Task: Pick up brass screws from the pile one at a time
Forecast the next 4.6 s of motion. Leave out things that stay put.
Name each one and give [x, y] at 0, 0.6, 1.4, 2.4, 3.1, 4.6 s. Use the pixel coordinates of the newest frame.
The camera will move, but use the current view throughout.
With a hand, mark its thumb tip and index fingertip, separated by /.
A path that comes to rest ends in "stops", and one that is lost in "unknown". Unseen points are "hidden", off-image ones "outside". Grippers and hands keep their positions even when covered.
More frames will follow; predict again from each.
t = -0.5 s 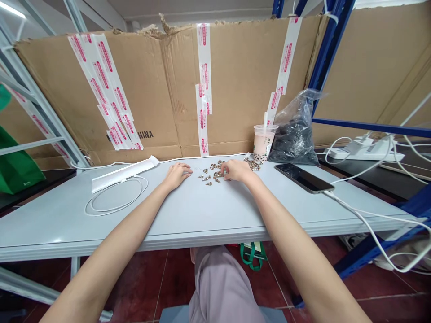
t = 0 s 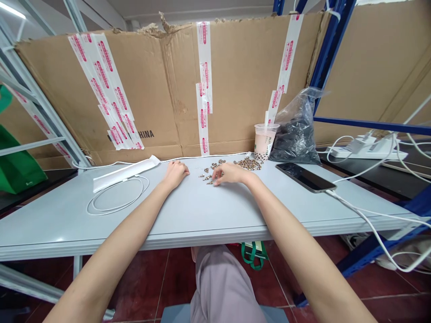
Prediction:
small brass screw: [213, 181] [212, 167] [203, 168] [203, 165] stops
left hand: [189, 172]/[188, 175] [200, 166]/[200, 169] [203, 165]/[203, 168] stops
right hand: [216, 184]/[214, 180] [213, 168]/[212, 166] [206, 171]/[206, 170] [206, 167]/[207, 162] [205, 167]/[204, 171] [206, 162]/[210, 172]

